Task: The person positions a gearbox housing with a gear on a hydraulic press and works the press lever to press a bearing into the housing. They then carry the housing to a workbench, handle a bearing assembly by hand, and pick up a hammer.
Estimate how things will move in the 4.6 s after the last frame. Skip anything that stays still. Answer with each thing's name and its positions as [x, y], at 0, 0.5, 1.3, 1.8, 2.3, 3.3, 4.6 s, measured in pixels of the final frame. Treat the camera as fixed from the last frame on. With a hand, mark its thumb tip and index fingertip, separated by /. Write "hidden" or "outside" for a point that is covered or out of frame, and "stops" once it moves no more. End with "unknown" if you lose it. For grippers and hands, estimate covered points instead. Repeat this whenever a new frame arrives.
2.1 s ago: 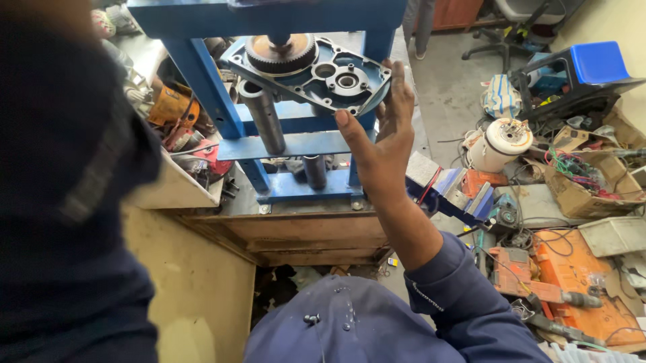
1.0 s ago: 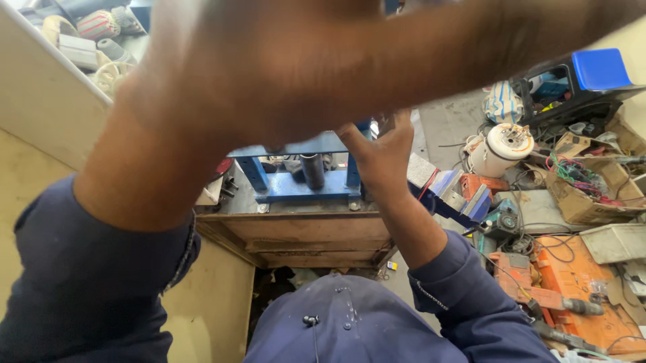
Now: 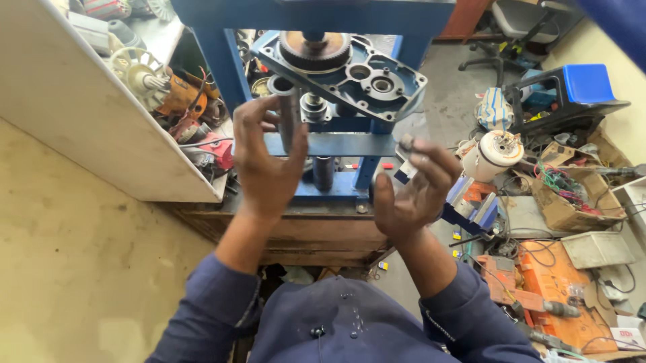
blue press lever rod: [618, 25] [618, 25] [618, 25] [544, 137] [412, 148] [295, 35] outside
left hand: [304, 124]/[273, 98] [300, 119]/[235, 70] outside [296, 93]/[330, 44] [314, 38]/[350, 26] [306, 310]/[366, 290] unknown
right hand: [383, 174]/[416, 157] [341, 164]/[360, 155] [433, 81]/[516, 35] [506, 190]/[548, 170] [362, 158]/[419, 152] [277, 83]/[333, 73] [258, 116]/[304, 100]

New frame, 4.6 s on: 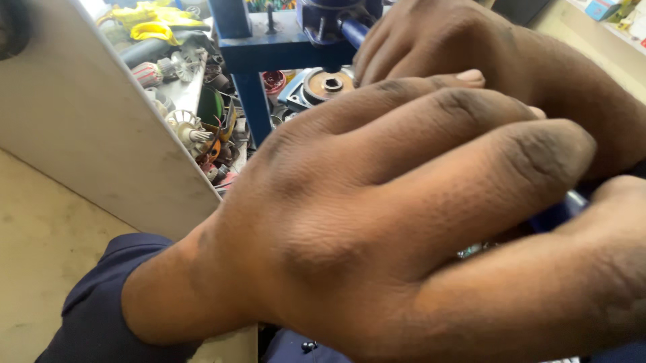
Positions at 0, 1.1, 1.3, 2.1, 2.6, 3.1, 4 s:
blue press lever rod: [358, 35] [481, 201] [474, 162] [553, 75] [536, 76] [510, 55] [516, 81]
left hand: [522, 295]/[540, 255] [561, 286]/[573, 242] [556, 248]/[563, 205] [525, 227]/[517, 189] [530, 226]/[513, 188] [518, 238]/[495, 208] [532, 208]/[462, 207]
right hand: [398, 147]/[400, 135] [370, 177]/[392, 134] [391, 175]/[396, 121] [395, 217]/[406, 203] [377, 232]/[378, 217] [372, 238]/[371, 222] [371, 245]/[368, 232]

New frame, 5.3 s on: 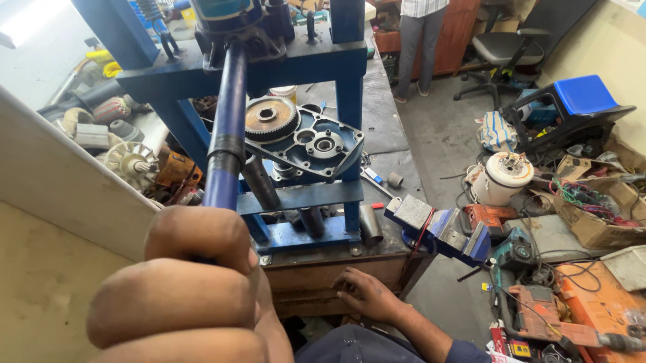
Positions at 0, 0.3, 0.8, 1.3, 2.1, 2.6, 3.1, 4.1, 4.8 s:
blue press lever rod: [226, 156] [219, 117] [306, 273] [285, 126] [235, 121] [221, 91] [237, 97] [248, 120] [547, 257]
left hand: [228, 327]/[229, 353] [251, 282]/[230, 295] [355, 271]/[290, 263] outside outside unknown
right hand: [340, 295]/[337, 286] [354, 269]/[353, 260] [213, 152]/[196, 130] [265, 108]/[246, 72] [212, 76]/[240, 62] [228, 110]/[221, 72] [219, 84]/[250, 65] [197, 62]/[238, 66] [221, 78]/[265, 97]

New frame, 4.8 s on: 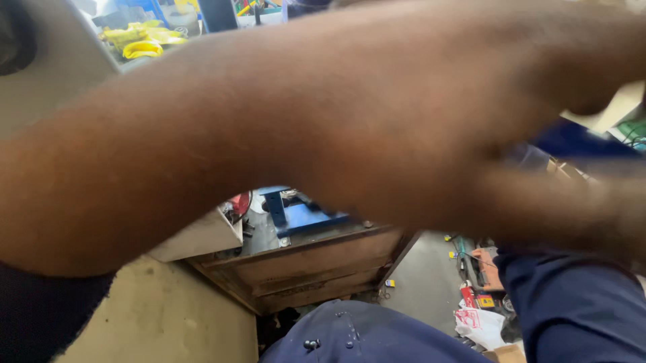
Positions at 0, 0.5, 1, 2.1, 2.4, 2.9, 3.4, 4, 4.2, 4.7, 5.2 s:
large steel gear: [317, 95] [317, 95] [317, 95] [317, 95] [317, 95] [317, 95] [317, 95] [317, 95] [317, 95] [320, 96] [314, 121]
blue press lever rod: [580, 139] [510, 228] [401, 232] [390, 205] stops
thick steel spacer tube: [304, 145] [304, 145] [304, 145] [304, 145] [304, 145] [304, 145] [304, 145] [304, 145] [304, 145] [305, 145] [269, 241]
left hand: [542, 147]/[544, 110] [321, 210]/[317, 184] [297, 326]/[296, 319] [309, 281]/[332, 281] [334, 263]/[358, 259] [301, 272]/[310, 264] [286, 293]/[292, 289] [309, 229]/[293, 207] [316, 191]/[284, 161] [323, 152]/[301, 141] [287, 239]/[267, 232]
right hand: [356, 34]/[369, 54] [488, 208]/[458, 206] [390, 240]/[392, 239] [333, 314]/[333, 285] [324, 314]/[313, 267] [335, 169]/[338, 147] [355, 171]/[356, 161] [376, 172]/[393, 155] [378, 161]/[425, 127] [374, 123]/[378, 120] [372, 143]/[384, 141]

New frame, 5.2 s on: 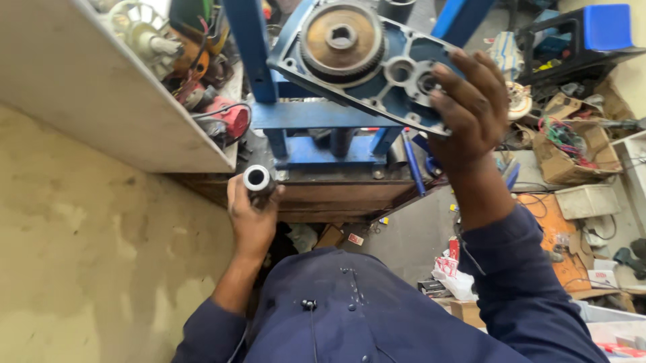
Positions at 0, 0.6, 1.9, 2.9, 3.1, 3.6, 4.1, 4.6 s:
blue and silver gearbox housing: [386, 73] [522, 211] [559, 211] [620, 129] [618, 93] [592, 54] [449, 12] [379, 14]
large steel gear: [341, 40] [470, 179] [520, 178] [594, 98] [584, 77] [558, 51] [431, 12] [364, 18]
thick steel spacer tube: [258, 187] [255, 155] hidden hidden hidden hidden hidden hidden
shaft and bearing assembly: [345, 74] [345, 74] [337, 70] [377, 149] [466, 162] [503, 138] [450, 77] [452, 58]
left hand: [282, 185]/[259, 172] [271, 156]/[242, 140] [351, 97]/[333, 28] [396, 171]/[364, 87] [490, 180]/[442, 125] [520, 145]/[471, 116] [472, 80]/[422, 70] [463, 59]/[416, 65]
right hand: [419, 94]/[438, 96] [536, 225]/[589, 217] [588, 243]/[630, 254] [644, 158]/outside [643, 120]/outside [635, 56]/[636, 57] outside outside

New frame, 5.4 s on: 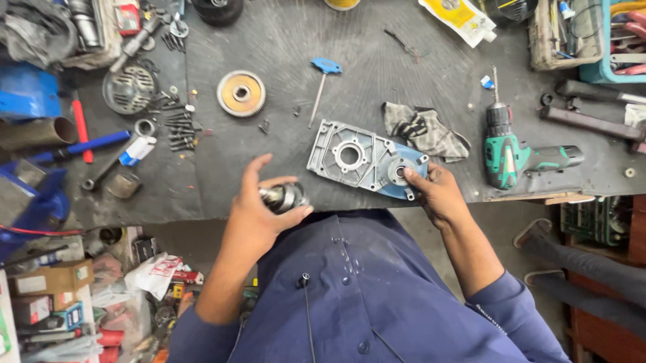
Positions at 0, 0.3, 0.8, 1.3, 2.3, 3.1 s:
blue and silver gearbox housing: [367, 161] [401, 119] stops
shaft and bearing assembly: [283, 197] [314, 177] [309, 175] [310, 176] [308, 177] [308, 186]
dirty grey rag: [426, 130] [426, 130] [426, 130] [426, 130] [426, 130] [287, 179]
left hand: [307, 212]/[269, 160] [327, 193]/[304, 141] [315, 193]/[265, 148] [309, 198]/[268, 145] [309, 200]/[281, 145] [257, 187]/[279, 152]
right hand: [406, 170]/[402, 165] [435, 138]/[452, 119] [335, 191]/[337, 143] [310, 191]/[329, 135] [434, 141]/[446, 132] [312, 236]/[332, 192]

